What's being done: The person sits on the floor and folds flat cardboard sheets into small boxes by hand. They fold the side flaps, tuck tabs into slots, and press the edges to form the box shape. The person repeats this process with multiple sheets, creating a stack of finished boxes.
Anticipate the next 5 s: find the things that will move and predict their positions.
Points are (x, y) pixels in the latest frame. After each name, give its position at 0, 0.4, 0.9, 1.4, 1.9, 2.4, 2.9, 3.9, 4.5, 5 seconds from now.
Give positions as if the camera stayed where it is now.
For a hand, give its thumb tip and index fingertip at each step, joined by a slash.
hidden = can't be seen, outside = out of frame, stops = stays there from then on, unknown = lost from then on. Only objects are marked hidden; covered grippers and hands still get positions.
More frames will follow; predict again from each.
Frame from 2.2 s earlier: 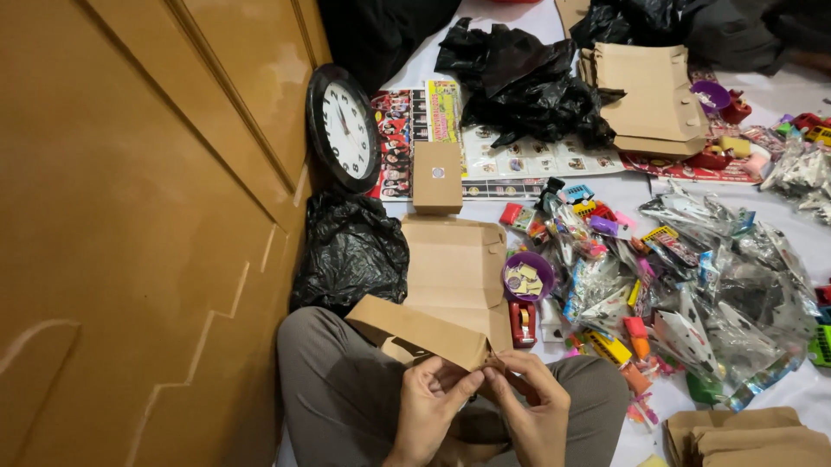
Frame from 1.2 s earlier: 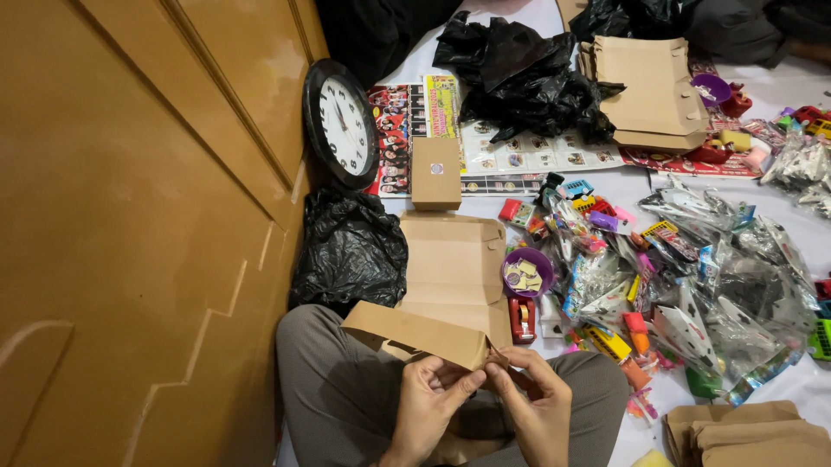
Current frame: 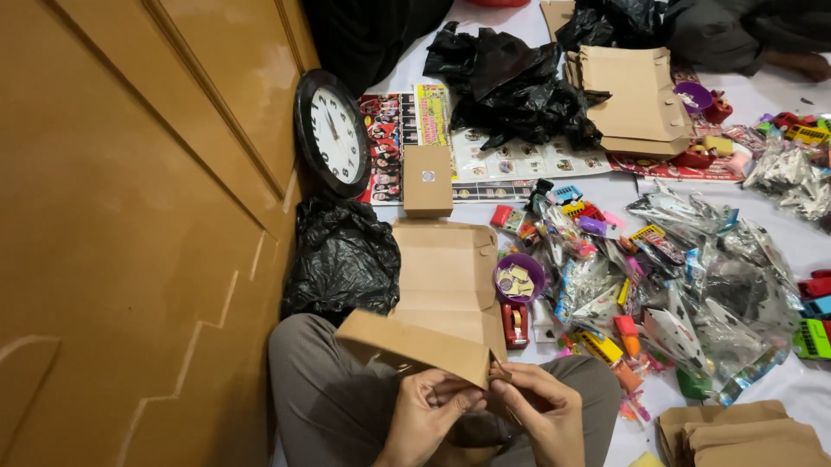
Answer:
brown cardboard box blank with round sticker: (418, 348) (411, 352) (417, 350) (414, 346) (399, 367) (407, 361) (405, 353) (474, 359) (458, 329) (461, 328)
left hand: (481, 392)/(484, 377) (479, 390)/(479, 378) (477, 393)/(478, 382) (469, 392)/(474, 390) (465, 388)/(455, 365) (467, 384)/(466, 369) (463, 376)/(457, 369) (475, 396)/(464, 404) (472, 387)/(471, 388) (477, 388)/(476, 389)
right hand: (497, 386)/(494, 371) (493, 387)/(493, 379) (495, 399)/(490, 391) (490, 395)/(484, 384) (473, 399)/(477, 379) (480, 387)/(483, 387) (462, 386)/(461, 381) (478, 405)/(491, 368) (474, 397)/(481, 375) (478, 396)/(484, 375)

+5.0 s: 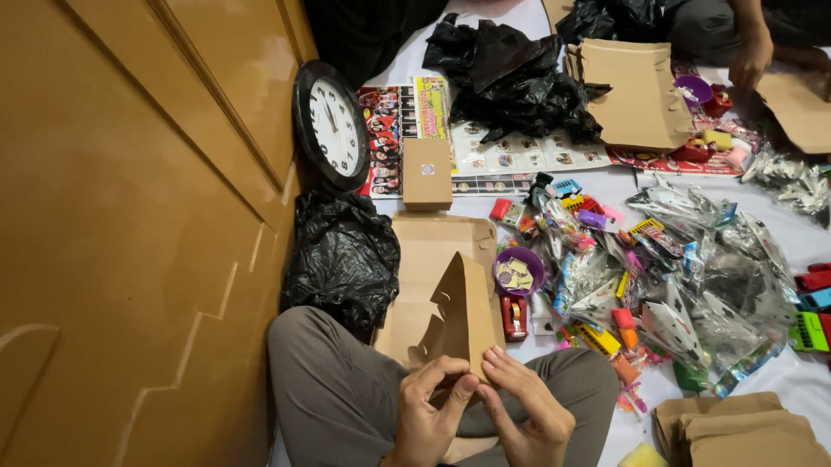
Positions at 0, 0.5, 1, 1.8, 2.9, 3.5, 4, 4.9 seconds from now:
brown cardboard box blank with round sticker: (461, 319) (455, 319) (455, 320) (447, 316) (451, 312) (483, 359) (499, 369) (448, 319)
left hand: (477, 378)/(476, 380) (478, 374)/(473, 379) (478, 369)/(472, 379) (480, 375)/(479, 369) (468, 358)/(469, 343) (420, 334)/(414, 306) (434, 363)/(448, 333) (438, 363)/(451, 341)
right hand: (478, 387)/(484, 365) (477, 384)/(479, 370) (477, 380)/(476, 368) (478, 379)/(477, 370) (438, 409)/(485, 328) (561, 375)/(559, 359) (557, 360)/(525, 354) (556, 370)/(546, 357)

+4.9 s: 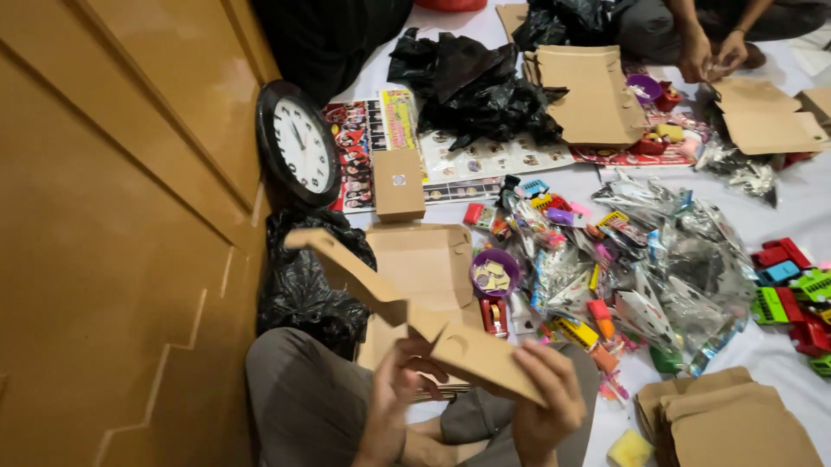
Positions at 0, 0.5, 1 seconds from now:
left hand: (414, 369)/(428, 346) (401, 343)/(396, 337) (417, 347)/(421, 332)
right hand: (529, 364)/(518, 352) (503, 372)/(489, 359) (478, 373)/(480, 361)

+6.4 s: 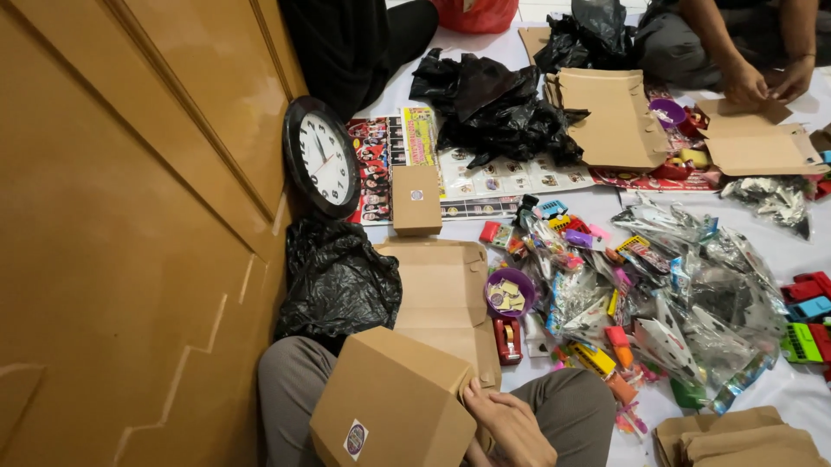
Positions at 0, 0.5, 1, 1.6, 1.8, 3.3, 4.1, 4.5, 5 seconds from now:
brown cardboard box blank with round sticker: (393, 400) (385, 400) (393, 379) (449, 388) (404, 356) (465, 412) (417, 348) (423, 340) (411, 324)
right hand: (472, 417)/(468, 381) (470, 415)/(457, 384) (452, 405)/(453, 385) outside/(462, 383) (454, 464)/(470, 359) (600, 385)/(572, 365) (470, 380)/(467, 358) (478, 380)/(483, 369) (481, 366)/(472, 354)

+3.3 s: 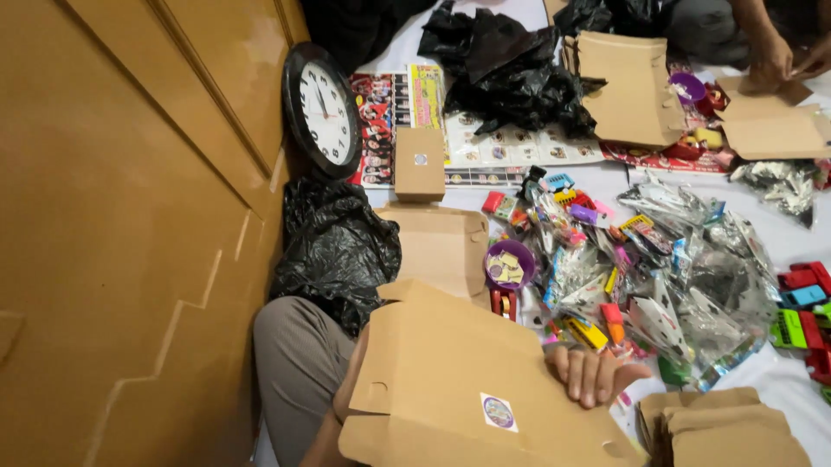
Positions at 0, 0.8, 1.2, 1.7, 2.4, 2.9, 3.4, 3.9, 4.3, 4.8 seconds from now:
brown cardboard box blank with round sticker: (467, 383) (422, 318) (429, 310) (419, 294) (417, 321) (400, 337) (411, 339) (401, 351) (430, 301) (422, 324)
left hand: (399, 306)/(428, 294) (452, 347)/(448, 350) (458, 343)/(457, 335) (448, 335)/(461, 322) (452, 344)/(451, 336) (452, 348)/(442, 333) (456, 349)/(458, 336) (462, 346)/(457, 345) (445, 345)/(440, 339) (451, 355)/(456, 350)
right hand: (607, 364)/(580, 343) (476, 353)/(474, 331) (483, 352)/(488, 341) (489, 340)/(481, 327) (468, 353)/(474, 336) (481, 347)/(477, 344) (479, 347)/(473, 345) (477, 356)/(473, 353) (484, 362)/(478, 358) (489, 361)/(478, 349)

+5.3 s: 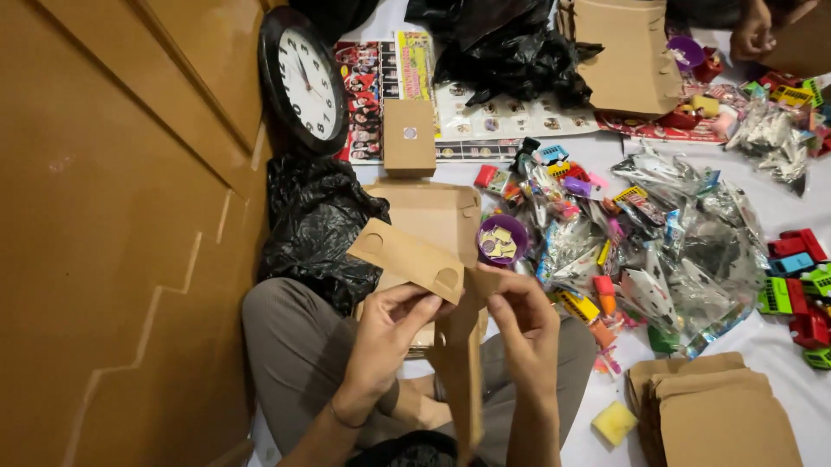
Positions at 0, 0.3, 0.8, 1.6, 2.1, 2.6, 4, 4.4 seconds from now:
brown cardboard box blank with round sticker: (428, 279) (412, 250) (410, 249) (415, 269) (411, 307) (406, 326) (429, 337) (424, 339)
left hand: (441, 298)/(453, 293) (440, 295)/(437, 281) (435, 306)/(441, 294) (453, 304)/(440, 309) (439, 310)/(436, 288) (460, 321)/(457, 308) (464, 338)/(447, 316) (464, 347)/(454, 322)
right hand: (493, 298)/(488, 291) (457, 321)/(452, 314) (447, 316)/(461, 285) (472, 276)/(464, 272) (451, 301)/(446, 296) (462, 299)/(458, 298) (478, 334)/(475, 332) (480, 333)/(479, 332)

